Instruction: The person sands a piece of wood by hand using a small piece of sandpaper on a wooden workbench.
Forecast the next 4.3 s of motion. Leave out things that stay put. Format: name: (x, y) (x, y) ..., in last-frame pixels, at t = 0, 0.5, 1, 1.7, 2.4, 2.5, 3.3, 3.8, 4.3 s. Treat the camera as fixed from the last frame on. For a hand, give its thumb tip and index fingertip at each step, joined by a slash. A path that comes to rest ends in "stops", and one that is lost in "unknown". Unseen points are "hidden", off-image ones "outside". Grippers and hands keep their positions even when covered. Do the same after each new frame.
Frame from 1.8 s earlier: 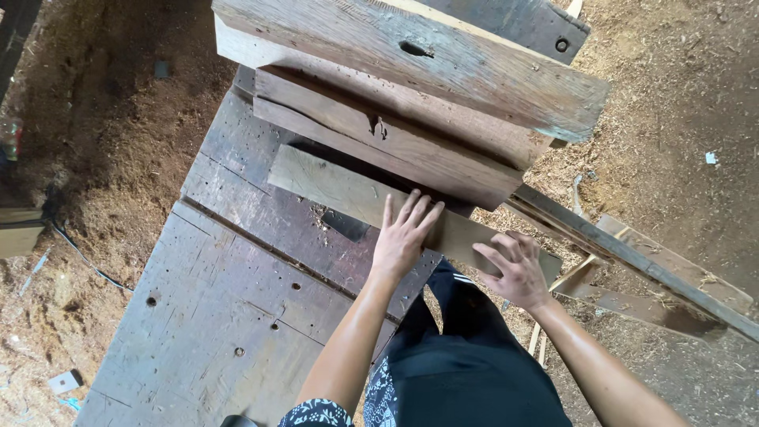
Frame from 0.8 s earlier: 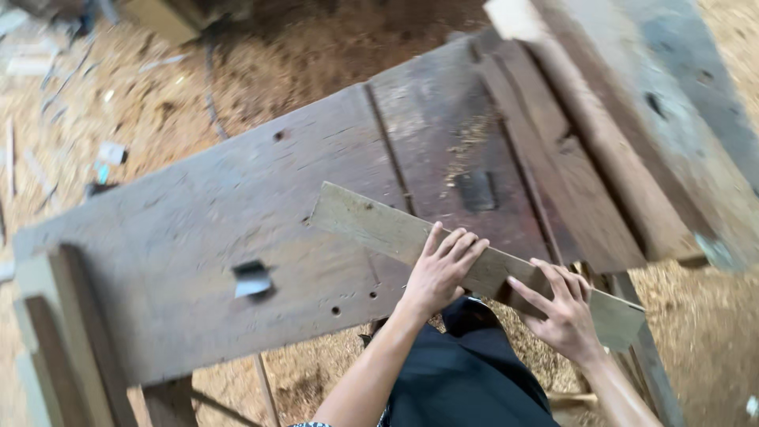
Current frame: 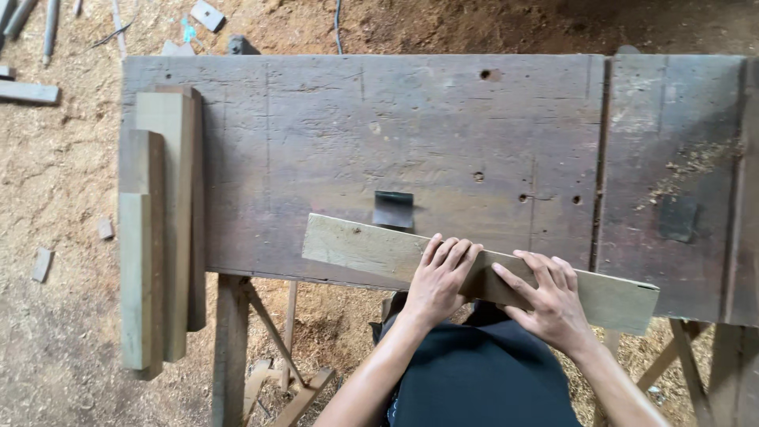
long pale wooden plank: (480, 273) (399, 262) (353, 258) (359, 245) (373, 242) stops
small dark piece of sandpaper: (393, 210) (393, 210) (393, 210) (401, 192) (397, 236) (409, 235) (393, 252) (436, 243) (456, 238)
left hand: (468, 291)/(476, 244) (385, 279)/(387, 235) (343, 270)/(347, 233) (344, 269)/(342, 221) (354, 266)/(349, 217) (347, 267)/(340, 218) (342, 265)/(341, 220) (350, 259)/(343, 222) (351, 257)/(344, 220)
right hand: (505, 307)/(496, 266) (430, 290)/(409, 255) (381, 277)/(361, 248) (375, 214)/(372, 179) (361, 240)/(364, 219) (370, 238)/(372, 216) (360, 260)/(367, 235) (394, 244)/(396, 219) (415, 234)/(427, 211)

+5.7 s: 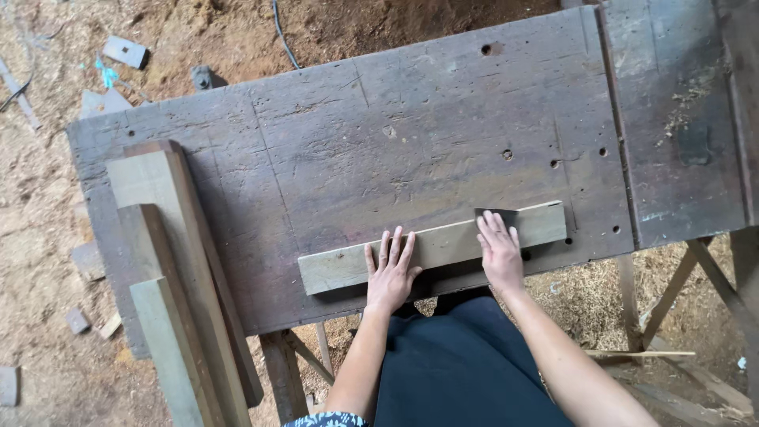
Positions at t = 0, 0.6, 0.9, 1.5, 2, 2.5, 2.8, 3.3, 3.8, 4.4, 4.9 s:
small dark piece of sandpaper: (496, 225) (447, 246) (442, 244) (499, 226) (500, 226) (475, 234) (479, 228) (480, 220) (501, 212) (478, 216) (512, 223)
left hand: (420, 268)/(411, 233) (424, 267)/(414, 232) (417, 273)/(413, 232) (418, 277)/(412, 234) (413, 267)/(420, 229) (421, 275)/(422, 231) (433, 268)/(432, 237) (430, 273)/(433, 236) (421, 263)/(431, 234) (417, 271)/(425, 234) (420, 265)/(437, 225)
right hand: (481, 236)/(477, 218) (455, 270)/(438, 252) (444, 265)/(435, 245) (481, 240)/(481, 221) (484, 236)/(483, 227) (473, 251)/(470, 235) (466, 243)/(468, 227) (475, 233)/(472, 224) (476, 224)/(476, 212) (475, 232)/(471, 217) (493, 239)/(490, 229)

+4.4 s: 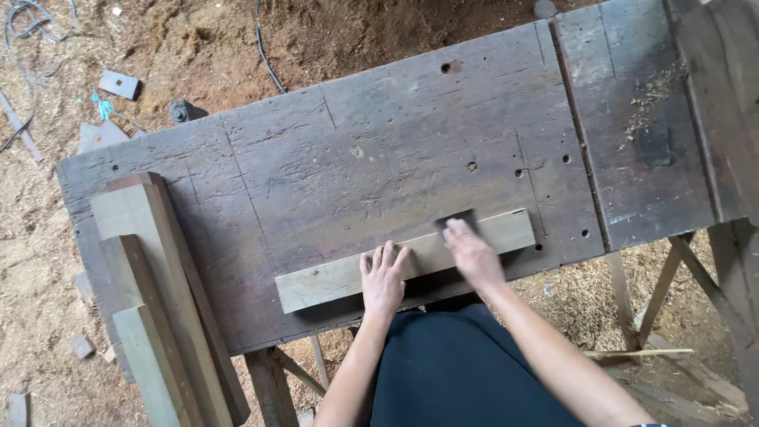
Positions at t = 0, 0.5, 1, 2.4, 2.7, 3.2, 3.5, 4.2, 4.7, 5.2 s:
small dark piece of sandpaper: (457, 228) (490, 234) (444, 255) (450, 245) (440, 242) (441, 236) (431, 243) (440, 240) (481, 236) (488, 239)
left hand: (399, 283)/(404, 247) (401, 278)/(415, 238) (398, 279)/(413, 243) (411, 277)/(409, 246) (412, 273)/(409, 246) (395, 261)/(404, 236) (393, 260)/(400, 235) (401, 260)/(408, 235) (412, 274)/(410, 235) (423, 283)/(413, 234)
right hand: (453, 243)/(450, 229) (472, 250)/(469, 240) (442, 273)/(439, 260) (432, 266)/(428, 242) (433, 274)/(420, 242) (419, 252)/(428, 230) (425, 260)/(422, 242) (433, 265)/(429, 242) (470, 252)/(469, 233) (466, 251)/(466, 240)

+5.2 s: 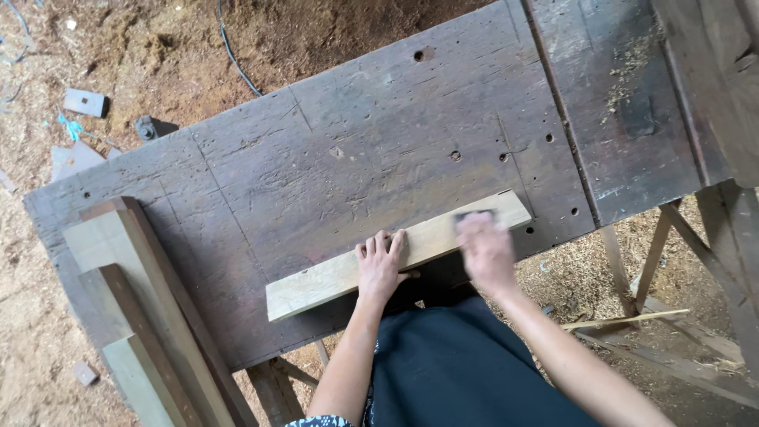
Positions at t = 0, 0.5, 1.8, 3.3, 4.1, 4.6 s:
small dark piece of sandpaper: (476, 227) (457, 236) (476, 217) (471, 217) (442, 230) (439, 255)
left hand: (416, 277)/(400, 230) (416, 277)/(399, 229) (415, 276)/(403, 241) (392, 285)/(382, 244) stops
right hand: (455, 241)/(454, 229) (451, 255)/(447, 241) (460, 230)/(463, 210) (457, 229)/(451, 222) (431, 244)/(427, 237) (443, 278)/(431, 258)

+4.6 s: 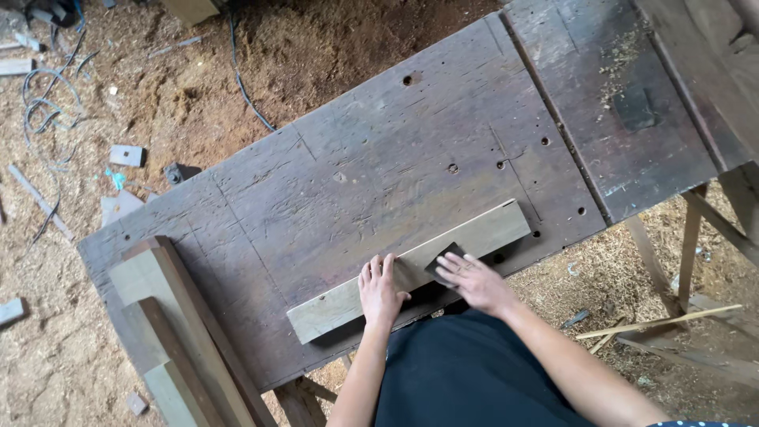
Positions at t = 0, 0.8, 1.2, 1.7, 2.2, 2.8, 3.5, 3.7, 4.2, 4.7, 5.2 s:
small dark piece of sandpaper: (447, 264) (467, 228) (451, 227) (494, 214) (479, 225) (476, 225) (468, 220) (430, 241) (445, 230) (471, 215) (462, 222)
right hand: (453, 287)/(439, 268) (458, 242)/(453, 224) (450, 242)/(443, 227) (473, 225)/(474, 210) (460, 240)/(458, 219) (454, 245)/(451, 226) (454, 236)/(454, 227) (431, 254)/(426, 246) (444, 242)/(440, 234) (453, 230)/(452, 230) (462, 239)/(456, 222)

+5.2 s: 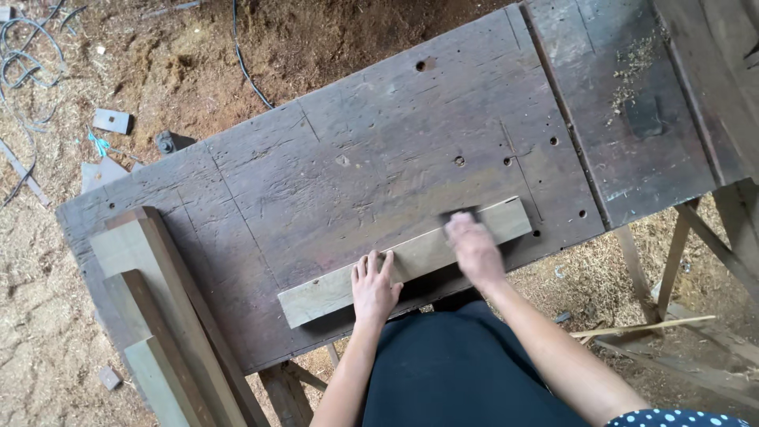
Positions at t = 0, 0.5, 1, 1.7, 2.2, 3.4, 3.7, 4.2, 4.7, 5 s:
small dark piece of sandpaper: (459, 223) (471, 230) (487, 223) (477, 228) (472, 223) (503, 227) (499, 232) (459, 242) (450, 253) hidden
left hand: (399, 286)/(388, 252) (411, 288)/(402, 243) (406, 285)/(406, 243) (411, 278)/(411, 236) (413, 277)/(422, 236) (412, 288)/(405, 248) (407, 292)/(394, 256) (394, 294)/(392, 256) (360, 302)/(354, 258) (357, 300)/(355, 259)
right hand: (458, 241)/(453, 223) (474, 245)/(467, 229) (471, 243)/(473, 225) (465, 246)/(467, 225) (473, 230)/(468, 212) (498, 245)/(492, 223) (492, 248)/(494, 226) (451, 257)/(451, 235) (416, 267)/(411, 244) (435, 265)/(451, 229)

